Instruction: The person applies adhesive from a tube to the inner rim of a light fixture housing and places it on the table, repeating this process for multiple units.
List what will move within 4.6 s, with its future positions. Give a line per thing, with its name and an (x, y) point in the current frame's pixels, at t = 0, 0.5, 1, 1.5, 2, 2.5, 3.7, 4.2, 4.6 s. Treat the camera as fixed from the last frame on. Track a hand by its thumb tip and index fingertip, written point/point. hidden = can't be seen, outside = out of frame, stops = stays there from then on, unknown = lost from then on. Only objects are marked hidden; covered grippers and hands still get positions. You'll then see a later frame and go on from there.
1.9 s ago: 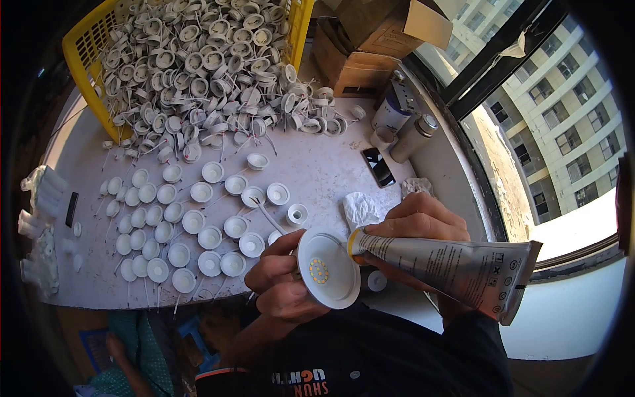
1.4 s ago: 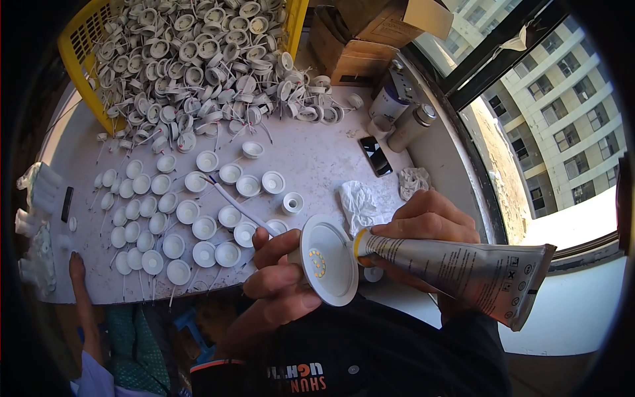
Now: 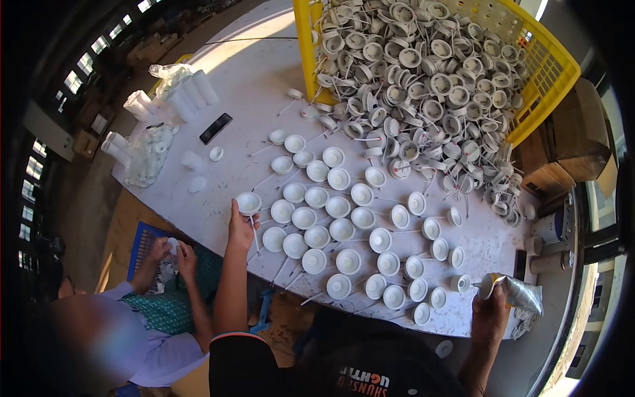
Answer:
silver adhesive tube: (513, 292) (493, 257) (495, 248) (499, 249) (497, 250) (529, 283) (569, 324) (566, 326) (564, 327)
white round light housing with wire: (248, 203) (224, 170) (231, 118) (231, 118) (231, 118) (231, 118) hidden hidden hidden
white round light housing with wire: (278, 137) (278, 137) (278, 137) (275, 133) (381, 193) (487, 296) (522, 326) stops
left hand: (233, 201)/(250, 202) (225, 188)/(224, 194) (280, 143)/(267, 122) (277, 144)/(270, 124) (387, 218)/(383, 169) (475, 310)/(485, 271) (513, 306)/(526, 324) stops
right hand: (500, 288)/(495, 277) (480, 254)/(477, 246) (485, 244)/(483, 238) (492, 242)/(488, 239) (489, 245)/(481, 235) (525, 275)/(515, 265) (549, 323)/(553, 310) stops

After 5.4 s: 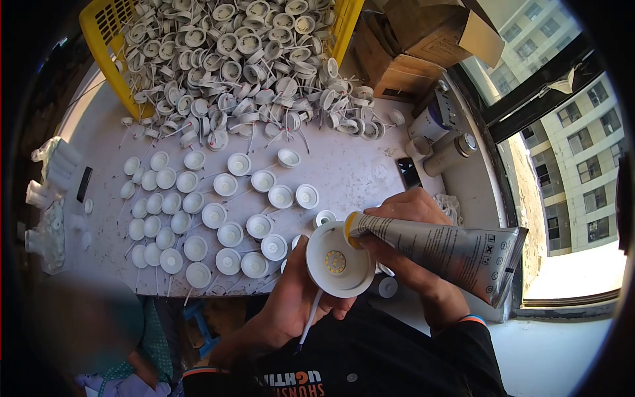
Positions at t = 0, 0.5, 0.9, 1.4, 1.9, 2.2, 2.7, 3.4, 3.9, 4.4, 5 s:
silver adhesive tube: (439, 251) (442, 245) (438, 247) (433, 249) (435, 268) (435, 264) (418, 218) (237, 207) (187, 201) (198, 186) (214, 179)
white round light housing with wire: (339, 259) (324, 248) (309, 240) (297, 236) (291, 249) (289, 257) (261, 242) (124, 222) (106, 246) (113, 248) (108, 245)
left hand: (292, 234)/(355, 257) (276, 237)/(332, 229) (273, 255)/(296, 206) (318, 274)/(265, 201) (330, 254)/(258, 260) (320, 262)/(275, 293) (302, 261)/(236, 251) (113, 228)/(132, 217) (97, 248)/(111, 244) (102, 243)/(111, 247) (115, 193)/(114, 194)
right hand: (361, 244)/(367, 224) (361, 232)/(367, 218) (351, 227)/(355, 214) (340, 228)/(349, 210) (339, 247)/(341, 221) (334, 256)/(342, 239) (323, 259)/(331, 230) (229, 212)/(225, 213) (185, 204)/(183, 205) (196, 190)/(193, 192) (209, 182)/(208, 184)

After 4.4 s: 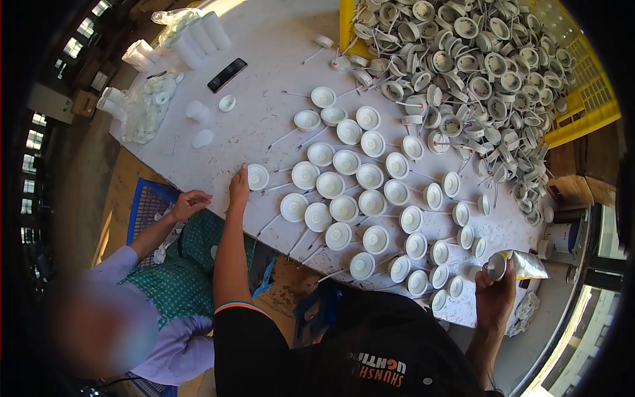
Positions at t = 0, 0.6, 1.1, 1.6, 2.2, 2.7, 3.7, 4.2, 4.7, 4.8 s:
silver adhesive tube: (519, 265) (530, 269) (542, 273) (545, 308) (566, 350) (562, 359) (556, 369) stops
white round light housing with wire: (308, 120) (308, 120) (282, 112) (417, 186) (530, 338) (529, 349) stops
left hand: (243, 164)/(249, 171) (295, 118)/(289, 116) (273, 108)/(271, 114) (383, 170)/(408, 175) (533, 322)/(538, 335) (531, 328)/(537, 348) (528, 332)/(534, 352) (528, 331)/(535, 352) stops
right hand: (513, 264)/(505, 259) (524, 265)/(517, 261) (534, 271)/(524, 262) (540, 306)/(531, 297) (557, 345)/(561, 335) (546, 354)/(556, 341) (546, 353)/(557, 348) stops

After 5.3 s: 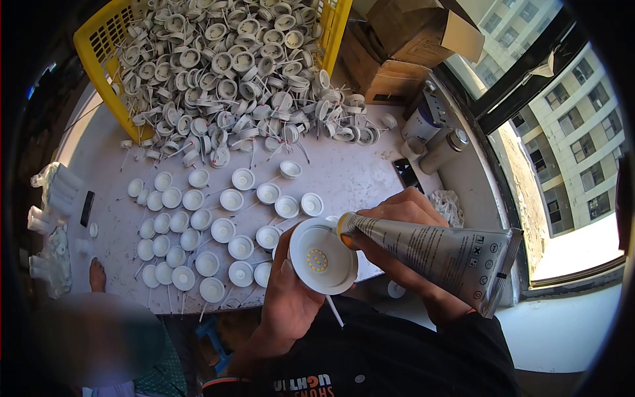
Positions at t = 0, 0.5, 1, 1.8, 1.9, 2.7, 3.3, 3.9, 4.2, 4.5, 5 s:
silver adhesive tube: (435, 254) (422, 261) (372, 282) (176, 225) (152, 222) (141, 189) (192, 158) (218, 142) (220, 143) (223, 146) (295, 169)
white round light housing with wire: (322, 256) (295, 264) (241, 271) (141, 267) (92, 263) (119, 297) (94, 294) stops
white round light housing with wire: (136, 187) (136, 187) (136, 187) (136, 187) (136, 187) (136, 187) (136, 187) (137, 188) (134, 188) (116, 184) (157, 205)
left hand: (280, 259)/(312, 229) (330, 293)/(265, 236) (294, 264)/(220, 283) (182, 283)/(132, 268) (127, 276)/(117, 238) (120, 297)/(127, 296) (108, 234)/(108, 232) (132, 184)/(128, 188) (129, 184)/(125, 190) (111, 180)/(115, 191) (129, 203)/(164, 184)
right hand: (353, 244)/(355, 229) (331, 251)/(338, 232) (277, 264)/(282, 239) (153, 264)/(179, 248) (135, 242)/(171, 228) (139, 187)/(137, 189) (190, 157)/(187, 160) (215, 142)/(215, 145) (216, 143)/(215, 148) (219, 147)/(217, 150) (276, 177)/(267, 179)

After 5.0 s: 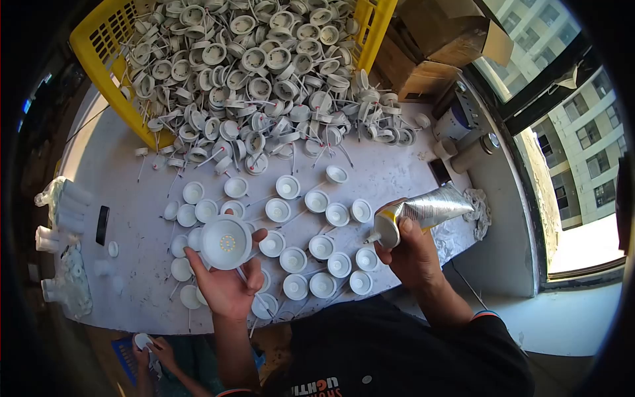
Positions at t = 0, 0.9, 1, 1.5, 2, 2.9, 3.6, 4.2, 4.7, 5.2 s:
silver adhesive tube: (424, 211) (516, 253) (516, 254) (515, 259) (518, 261) (526, 263) (522, 270) (519, 281) (523, 282) (527, 280)
white round light housing with wire: (225, 242) (446, 277) (446, 278) (446, 277) (441, 276) (429, 278) (443, 281) (448, 290) stops
left hand: (189, 246)/(230, 216) (413, 267)/(460, 267) (413, 268)/(459, 268) (413, 268)/(460, 269) (409, 268)/(456, 265) (400, 268)/(436, 239) (451, 309)/(426, 249) (460, 322)/(426, 260) (462, 322)/(425, 259) (466, 320)/(419, 278)
right hand: (408, 221)/(386, 217) (473, 270)/(478, 246) (474, 272)/(477, 249) (473, 264)/(480, 248) (469, 261)/(482, 243) (479, 266)/(482, 260) (479, 274)/(489, 253) (471, 287)/(486, 266) (478, 287)/(490, 263) (478, 282)/(491, 267)

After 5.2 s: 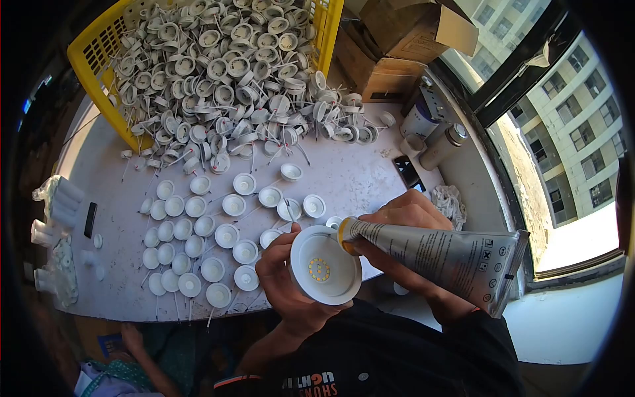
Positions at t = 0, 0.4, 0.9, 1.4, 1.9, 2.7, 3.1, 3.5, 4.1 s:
silver adhesive tube: (437, 256) (441, 262) (456, 246) (318, 221) (244, 217) (280, 224) (325, 216) (421, 224) (387, 230)
white round light housing with wire: (324, 265) (317, 269) (320, 281) (206, 242) (126, 280) stops
left hand: (353, 304)/(284, 242) (349, 276)/(290, 263) (336, 273)/(294, 304) (176, 250)/(204, 229) (113, 283)/(127, 274) (113, 275)/(119, 281) (126, 286)/(125, 283) (160, 285)/(167, 280) (289, 317)/(290, 314)
right hand: (351, 252)/(361, 230) (355, 252)/(364, 242) (367, 266)/(370, 252) (348, 214)/(324, 215) (278, 208)/(270, 210) (325, 212)/(303, 206) (358, 219)/(334, 221) (420, 225)/(405, 224) (375, 241)/(377, 245)

